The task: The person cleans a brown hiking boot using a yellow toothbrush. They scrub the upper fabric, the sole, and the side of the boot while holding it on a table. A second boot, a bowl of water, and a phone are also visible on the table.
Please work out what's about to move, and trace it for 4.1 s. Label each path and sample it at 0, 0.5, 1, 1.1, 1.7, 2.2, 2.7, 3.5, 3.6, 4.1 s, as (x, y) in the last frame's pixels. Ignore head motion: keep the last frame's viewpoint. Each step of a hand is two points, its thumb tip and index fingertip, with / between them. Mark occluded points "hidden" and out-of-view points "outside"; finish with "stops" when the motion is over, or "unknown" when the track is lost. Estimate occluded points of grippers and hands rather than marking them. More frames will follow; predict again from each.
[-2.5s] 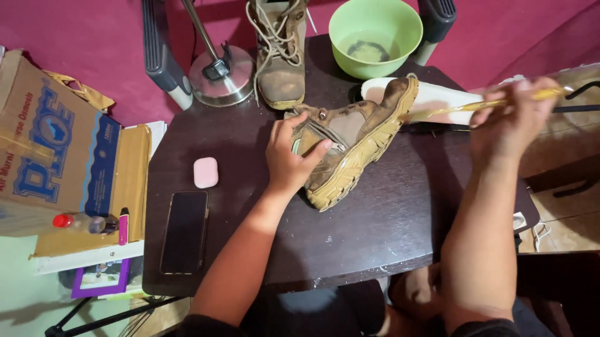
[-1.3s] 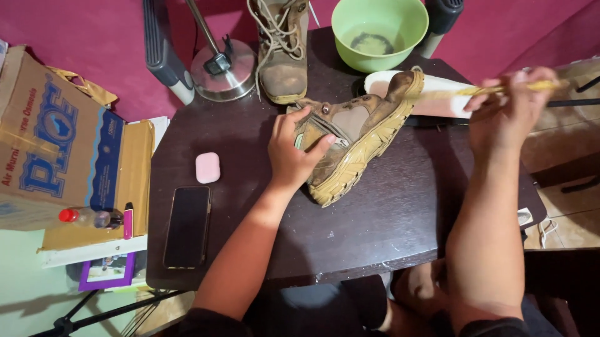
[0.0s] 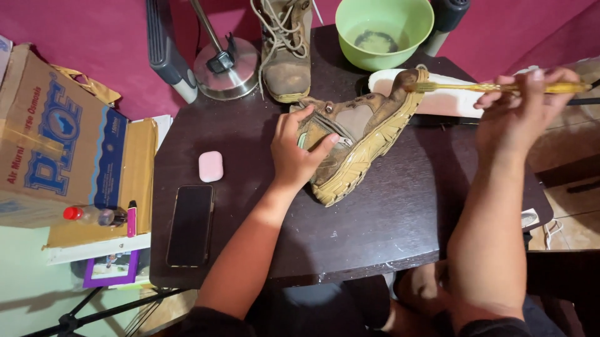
yellow toothbrush: (495, 88) (473, 101) (485, 92) (460, 99) (424, 121) (388, 159) (429, 138) (406, 152) (420, 150) (376, 172)
right hand: (519, 70)/(536, 75) (496, 109)/(545, 101) (504, 71)/(516, 83) (483, 77)/(502, 82) (418, 109)/(439, 106) (387, 136)/(405, 143) (426, 121)/(447, 121) (401, 133)/(419, 143) (412, 130)/(433, 140) (383, 149)/(394, 155)

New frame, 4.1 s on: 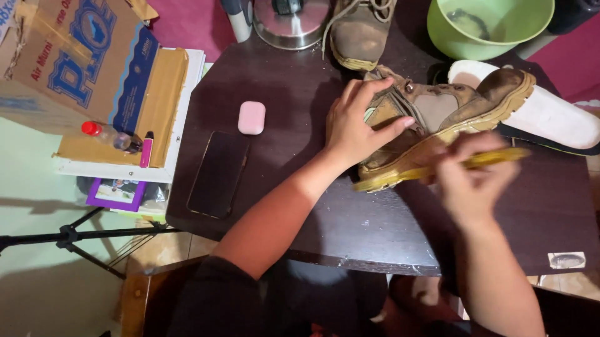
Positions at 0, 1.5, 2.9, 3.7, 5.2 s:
brown hiking boot without laces: (434, 119) (426, 125) (407, 130) stops
yellow toothbrush: (439, 168) (539, 127) (550, 133) (584, 129) (585, 119)
left hand: (409, 122)/(392, 82) (403, 121)/(388, 85) (387, 131)/(372, 125) (368, 99)/(366, 73) (362, 83)/(365, 60)
right hand: (456, 146)/(469, 155) (578, 97)/(596, 118) (584, 97)/(598, 106) outside outside

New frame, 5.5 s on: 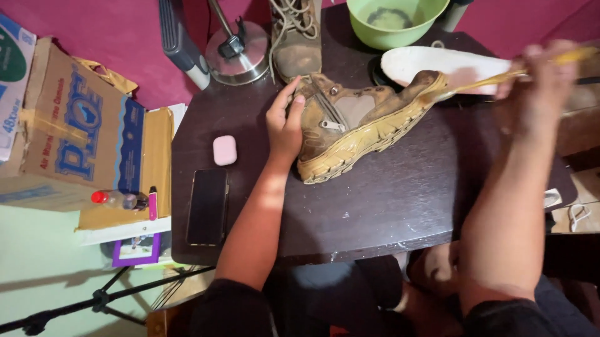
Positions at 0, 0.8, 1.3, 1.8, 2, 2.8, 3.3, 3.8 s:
yellow toothbrush: (508, 76) (466, 96) (425, 113) (393, 104) (416, 87) (422, 112) (588, 53) (543, 3)
right hand: (523, 48)/(539, 59) (487, 63)/(514, 64) (428, 97)/(448, 92) (386, 119)/(390, 108) (396, 104)/(400, 87) (413, 118)/(431, 109) outside/(595, 15) outside

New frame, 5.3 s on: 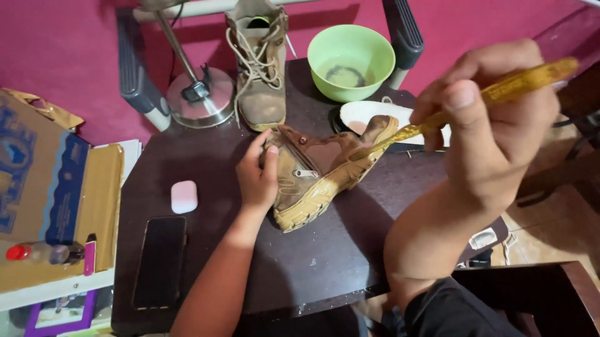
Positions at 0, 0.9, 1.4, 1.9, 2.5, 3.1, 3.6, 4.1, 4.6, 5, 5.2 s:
brown hiking boot without laces: (324, 167) (322, 168) (318, 169) (310, 168) (295, 172) (297, 172) (308, 166) (305, 164) stops
yellow toothbrush: (448, 114) (403, 121) (412, 112) (414, 112) (410, 122) (440, 105) (446, 113) (435, 119) (419, 136) (421, 146) (413, 150)
left hand: (271, 148)/(269, 130) (276, 151)/(267, 131) (272, 150)/(266, 132) (265, 148)/(261, 130) (249, 149)/(247, 133) (257, 148)/(237, 124) (287, 213)/(276, 155) (283, 196)/(272, 156) (289, 198)/(274, 143) (291, 195)/(277, 143) (292, 193)/(279, 143)
right hand: (460, 78)/(461, 78) (406, 111)/(408, 92) (424, 99)/(434, 89) (420, 100)/(431, 93) (414, 116)/(424, 104) (446, 95)/(461, 74) (448, 101)/(451, 84) (439, 104)/(442, 97) (417, 129)/(425, 118) (420, 145)/(426, 135) (416, 151)/(418, 148)

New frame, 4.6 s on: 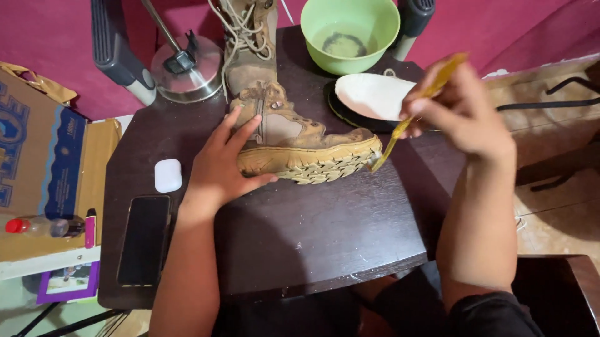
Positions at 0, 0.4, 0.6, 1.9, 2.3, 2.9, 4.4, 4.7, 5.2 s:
yellow toothbrush: (414, 112) (414, 124) (406, 129) (414, 111) (415, 110) (384, 138) (398, 142) (414, 140) (333, 167)
left hand: (275, 178)/(259, 119) (277, 175)/(262, 119) (278, 174)/(262, 119) (298, 167)/(305, 145) (298, 171)/(306, 147) (289, 171)/(304, 147) (284, 169)/(294, 151) (280, 177)/(288, 155) (284, 173)/(295, 154)
right hand: (413, 104)/(423, 92) (414, 123)/(421, 111) (409, 130)/(411, 126) (406, 103)/(413, 95) (420, 102)/(429, 91) (377, 146)/(378, 133) (379, 155)/(388, 139) (403, 142)/(406, 141) (341, 173)/(333, 170)

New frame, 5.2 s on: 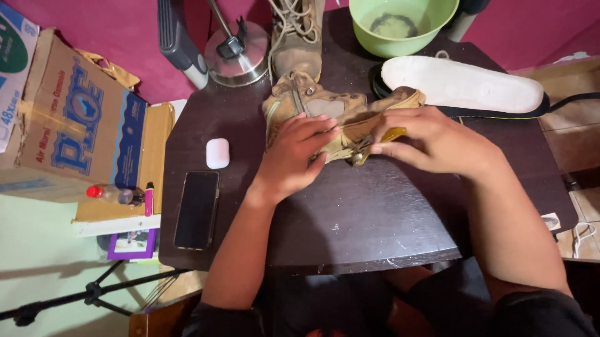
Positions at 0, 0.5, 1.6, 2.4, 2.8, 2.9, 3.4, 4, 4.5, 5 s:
yellow toothbrush: (379, 143) (390, 137) (346, 164) (342, 151) (334, 175) (327, 177) (319, 180) (339, 200) (371, 151) (348, 173)
left hand: (327, 151)/(339, 132) (328, 152)/(339, 130) (302, 130)/(316, 116) (279, 118)/(310, 106) (282, 121)/(314, 111) (279, 121)/(314, 109) (281, 120)/(315, 109) (275, 120)/(306, 103) (278, 120)/(307, 103) (283, 123)/(311, 104)
right hand: (387, 150)/(378, 147) (385, 146)/(384, 142) (346, 166)/(342, 159) (330, 161)/(334, 164) (332, 175)/(333, 176) (329, 177)/(328, 175) (323, 185)/(327, 177) (338, 203)/(335, 205) (342, 164)/(344, 163) (326, 183)/(321, 181)

